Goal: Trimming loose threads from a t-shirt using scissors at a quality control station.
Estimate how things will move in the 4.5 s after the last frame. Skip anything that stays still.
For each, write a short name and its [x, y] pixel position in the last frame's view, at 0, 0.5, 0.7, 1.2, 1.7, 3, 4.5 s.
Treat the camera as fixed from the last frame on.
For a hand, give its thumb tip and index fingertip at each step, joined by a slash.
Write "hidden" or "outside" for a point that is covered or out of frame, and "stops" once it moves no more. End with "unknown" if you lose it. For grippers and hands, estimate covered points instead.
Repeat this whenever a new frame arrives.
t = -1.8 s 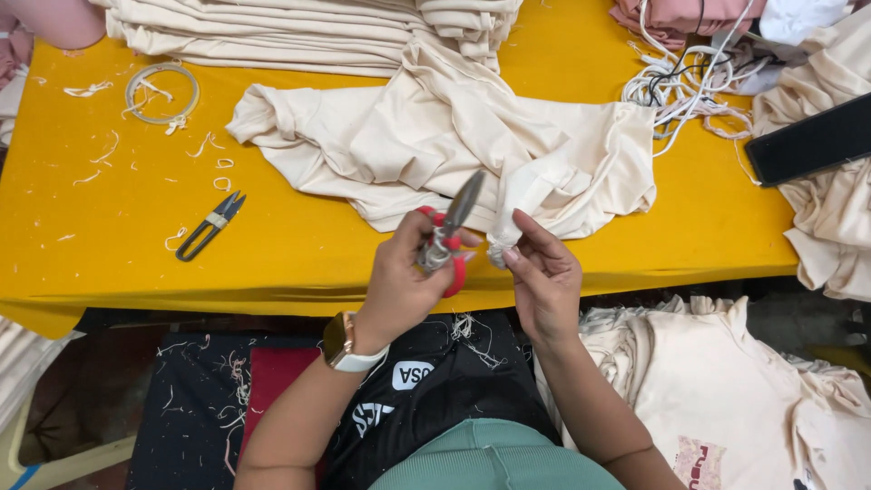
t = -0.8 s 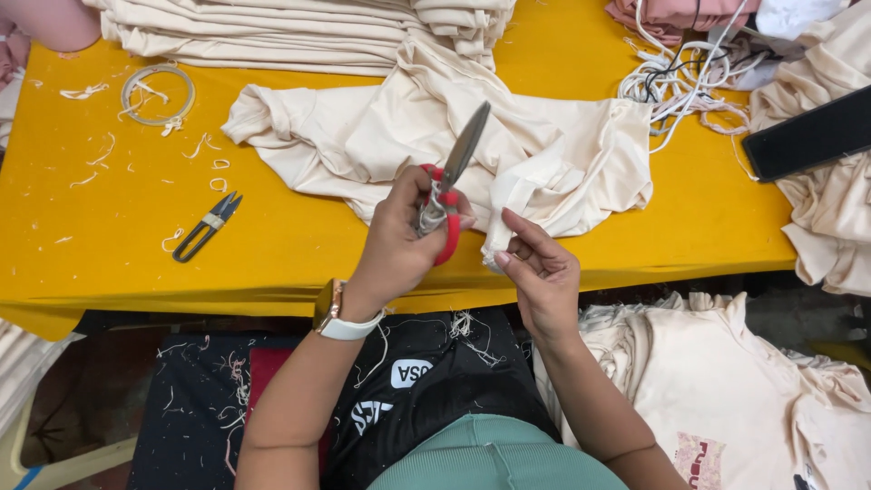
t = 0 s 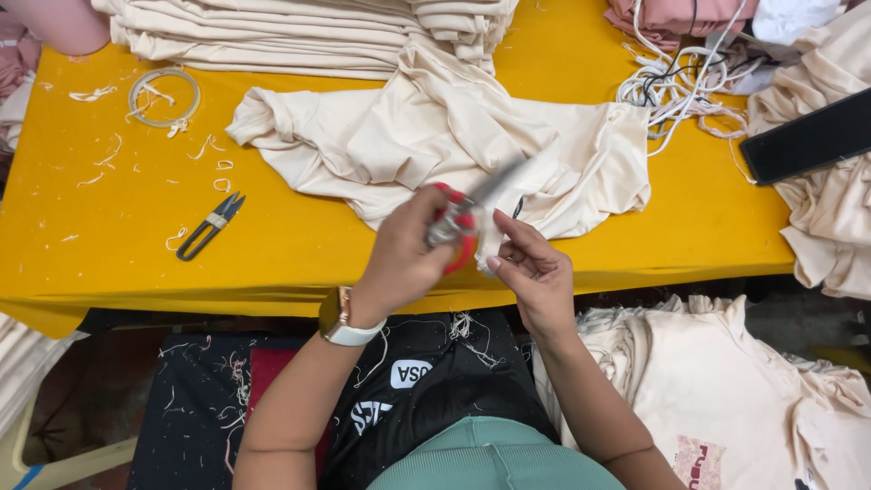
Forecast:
red-handled scissors: [465, 212] [452, 212] [434, 229] [434, 266] [427, 231] [443, 267] [486, 264]
left hand: [457, 243]/[457, 218] [456, 242]/[444, 220] [431, 252]/[424, 234] [404, 293]/[420, 256] [442, 264]/[432, 240] [430, 293]/[431, 270] [468, 303]/[477, 263]
right hand: [487, 263]/[502, 219] [487, 266]/[502, 218] [489, 264]/[505, 214] [496, 263]/[512, 212] [490, 262]/[509, 209] [500, 247]/[536, 197] [528, 238]/[557, 201]

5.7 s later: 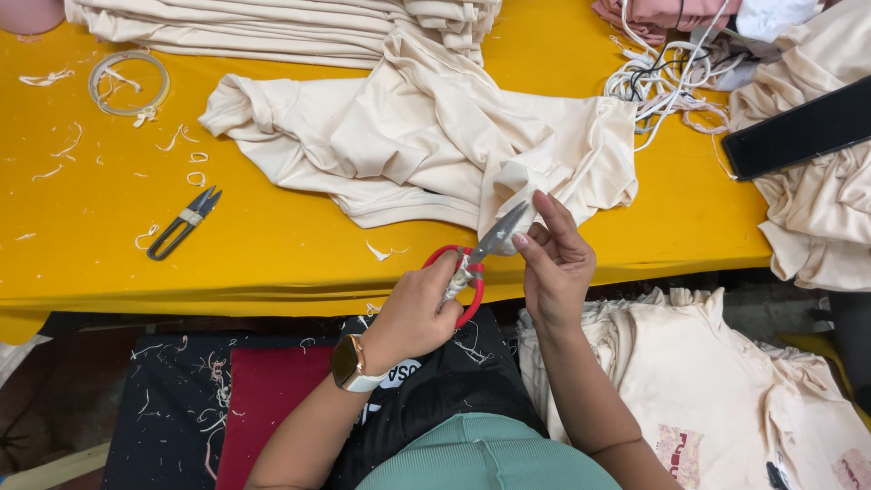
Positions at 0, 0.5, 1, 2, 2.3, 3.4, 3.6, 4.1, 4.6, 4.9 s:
red-handled scissors: [472, 261] [500, 226] [454, 213] [443, 291] [454, 287] [474, 281] [473, 280] [474, 277] [472, 277] [444, 239]
left hand: [451, 302]/[465, 264] [486, 245]/[488, 226] [489, 249]/[466, 215] [444, 322]/[434, 296] [447, 322]/[447, 292] [459, 320]/[463, 282] [458, 318]/[466, 283] [463, 314]/[466, 278] [457, 315]/[465, 280] [470, 278]/[453, 244]
right hand: [514, 240]/[544, 198] [499, 247]/[524, 206] [490, 256]/[511, 212] [503, 254]/[524, 212] [502, 259]/[531, 211] [508, 257]/[535, 216] [506, 257]/[534, 216] [507, 253]/[533, 214] [500, 255]/[530, 211] [490, 269]/[506, 225]

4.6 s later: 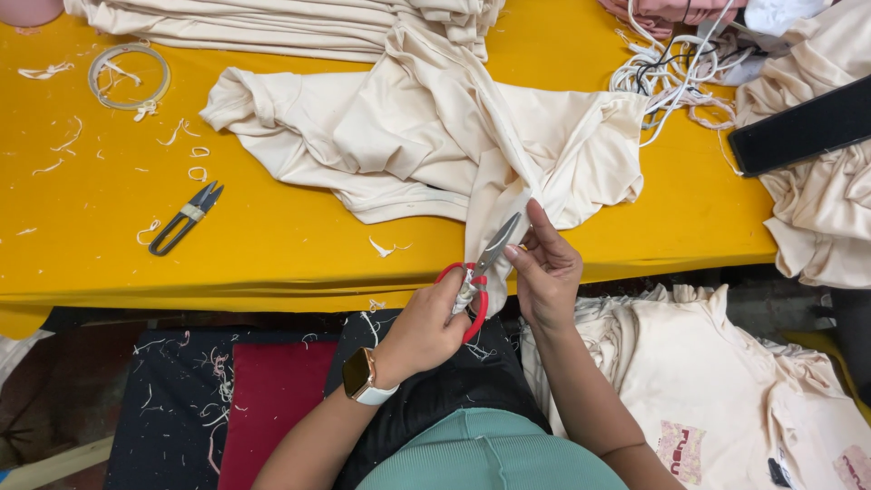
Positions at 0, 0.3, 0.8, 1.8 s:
red-handled scissors: [476, 274] [449, 235] [438, 317] [280, 315]
cream t-shirt: [445, 139] [446, 140] [447, 160] [445, 169]
left hand: [461, 311]/[469, 276] [475, 274]/[458, 240] [453, 363]/[448, 328] [317, 353]/[304, 337]
right hand: [505, 251]/[536, 207] [495, 266]/[512, 221] [450, 94]/[441, 70] [598, 102]/[626, 48]

